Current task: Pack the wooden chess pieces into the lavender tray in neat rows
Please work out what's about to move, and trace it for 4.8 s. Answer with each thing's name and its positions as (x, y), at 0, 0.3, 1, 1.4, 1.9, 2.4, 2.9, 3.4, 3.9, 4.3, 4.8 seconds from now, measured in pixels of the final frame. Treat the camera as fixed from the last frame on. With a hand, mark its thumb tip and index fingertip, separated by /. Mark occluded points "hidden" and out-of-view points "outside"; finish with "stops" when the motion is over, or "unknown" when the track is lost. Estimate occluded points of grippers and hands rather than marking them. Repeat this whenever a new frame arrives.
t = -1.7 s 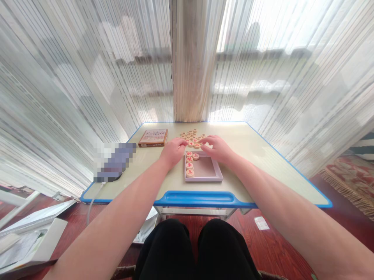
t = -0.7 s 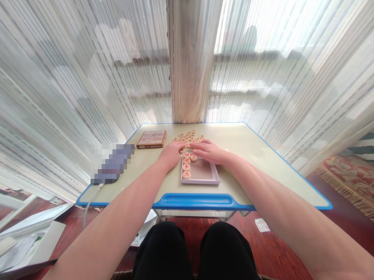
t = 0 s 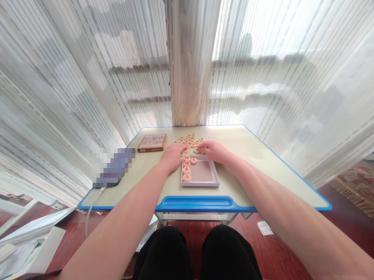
round wooden chess piece with red character: hidden hidden hidden hidden hidden (179, 145) (193, 145) (196, 143) (208, 138) (195, 155) (196, 162)
left hand: (179, 154)/(188, 147) (176, 155)/(188, 144) (174, 153)/(186, 144) (175, 153)/(186, 151) (177, 154)/(188, 149) (175, 148)/(183, 148) (191, 149)/(193, 144) (192, 149)/(190, 148) (180, 144)/(181, 148) (179, 146)/(181, 151) (179, 145)/(180, 151)
right hand: (202, 148)/(196, 150) (203, 149)/(198, 151) (202, 149)/(199, 150) (205, 151)/(201, 149) (201, 151)/(200, 151) (200, 145)/(201, 142) (195, 146)/(196, 145) (196, 146)/(196, 141) (211, 139)/(209, 135) (198, 155)/(194, 154) (197, 158)/(192, 158)

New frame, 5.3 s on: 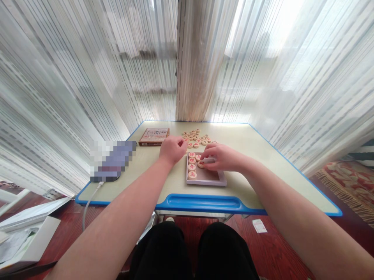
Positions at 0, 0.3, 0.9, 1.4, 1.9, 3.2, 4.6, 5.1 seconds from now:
round wooden chess piece with red character: (201, 163) (201, 166) (204, 172) (204, 170) (200, 157) (201, 155) stops
left hand: (184, 142)/(184, 148) (184, 142)/(184, 148) (183, 141)/(183, 147) (183, 141)/(183, 147) (185, 142)/(185, 148) (185, 142)/(185, 147) (192, 136)/(193, 140) (182, 128)/(181, 139)
right hand: (204, 166)/(201, 163) (204, 168)/(202, 168) (204, 173)/(205, 172) (206, 172)/(205, 169) (202, 159)/(205, 157) (201, 158)/(201, 152) (210, 142)/(208, 143) (208, 145)/(207, 143)

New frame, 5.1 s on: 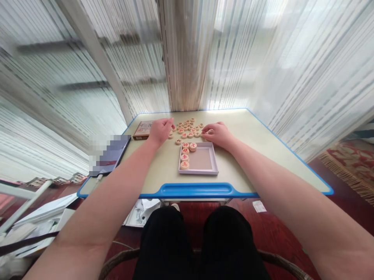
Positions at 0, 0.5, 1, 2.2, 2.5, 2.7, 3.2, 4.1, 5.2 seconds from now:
round wooden chess piece with red character: (204, 135) (202, 144) (201, 143) (197, 151) (196, 152) (193, 150) stops
left hand: (173, 119)/(174, 130) (179, 136)/(180, 139) (182, 138)/(182, 144) (177, 133)/(176, 139) (173, 128)/(174, 132) (175, 129)/(175, 133) (176, 127)/(177, 131) (177, 128)/(177, 132) (179, 130)/(180, 134)
right hand: (202, 134)/(202, 133) (204, 147)/(199, 146) (204, 142)/(200, 143) (206, 150)/(198, 148) (199, 153)/(201, 153) (198, 151)/(195, 151) (193, 150)/(192, 149) (193, 150)/(194, 149) (199, 138)/(198, 140)

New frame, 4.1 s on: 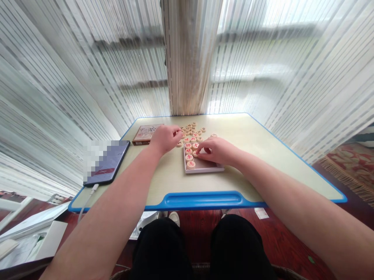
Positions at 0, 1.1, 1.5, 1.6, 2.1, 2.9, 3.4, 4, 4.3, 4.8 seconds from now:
round wooden chess piece with red character: hidden hidden hidden hidden (184, 140) (190, 137) (197, 136) (199, 135) (200, 135) (197, 152)
left hand: (179, 132)/(180, 136) (182, 135)/(182, 138) (184, 140)/(191, 142) (185, 139)/(191, 141) (178, 141)/(188, 140) (192, 139)/(193, 136) (199, 139)/(197, 132) (200, 138)/(198, 134) (199, 139)/(199, 135) (192, 140)/(193, 140)
right hand: (197, 155)/(197, 155) (203, 143)/(202, 145) (216, 140)/(209, 140) (215, 139)/(208, 139) (214, 142)/(211, 141) (203, 137)/(204, 133) (199, 137)/(198, 133) (203, 137)/(201, 132) (202, 140)/(199, 137) (202, 152)/(199, 150)

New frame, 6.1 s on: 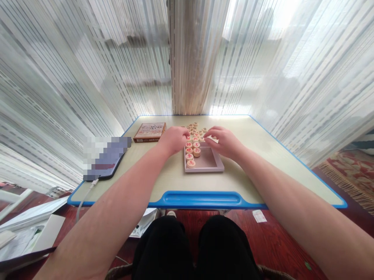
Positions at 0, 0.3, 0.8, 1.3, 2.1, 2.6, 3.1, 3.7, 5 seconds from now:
round wooden chess piece with red character: hidden hidden hidden hidden hidden (186, 137) (199, 135) (201, 132) (199, 135)
left hand: (183, 137)/(189, 139) (183, 138)/(189, 142) (185, 138)/(191, 141) (187, 137)/(192, 140) (188, 138)/(193, 140) (185, 134)/(189, 138) (201, 141)/(196, 136) (203, 132)/(204, 135) (203, 131)/(201, 136)
right hand: (206, 140)/(203, 140) (208, 145)/(202, 146) (198, 140)/(196, 144) (200, 138)/(198, 143) (200, 140)/(201, 148) (205, 138)/(200, 138) (202, 134)/(200, 129) (200, 133)/(201, 131) (200, 137)/(199, 133)

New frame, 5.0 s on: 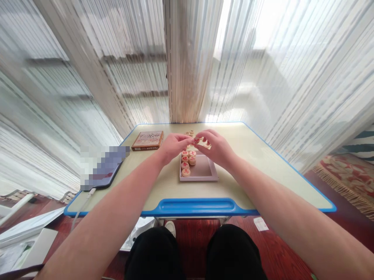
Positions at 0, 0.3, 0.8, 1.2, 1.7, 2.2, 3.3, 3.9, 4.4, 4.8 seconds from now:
round wooden chess piece with red character: (195, 142) (199, 151) (195, 169) stops
left hand: (197, 138)/(196, 142) (190, 136)/(192, 139) (191, 143)/(190, 146) (190, 142)/(189, 147) (191, 143)/(189, 147) (190, 143)/(189, 148) (188, 144)/(186, 149) (187, 133)/(189, 145) (189, 136)/(189, 146) (189, 135)/(190, 148)
right hand: (195, 144)/(194, 139) (200, 152)/(198, 150) (198, 171)/(197, 171) (197, 168)/(195, 170) (199, 167)/(196, 167) (198, 166)/(196, 168) (201, 148)/(197, 149) (198, 141)/(194, 147) (203, 143)/(201, 148) (208, 146)/(200, 147)

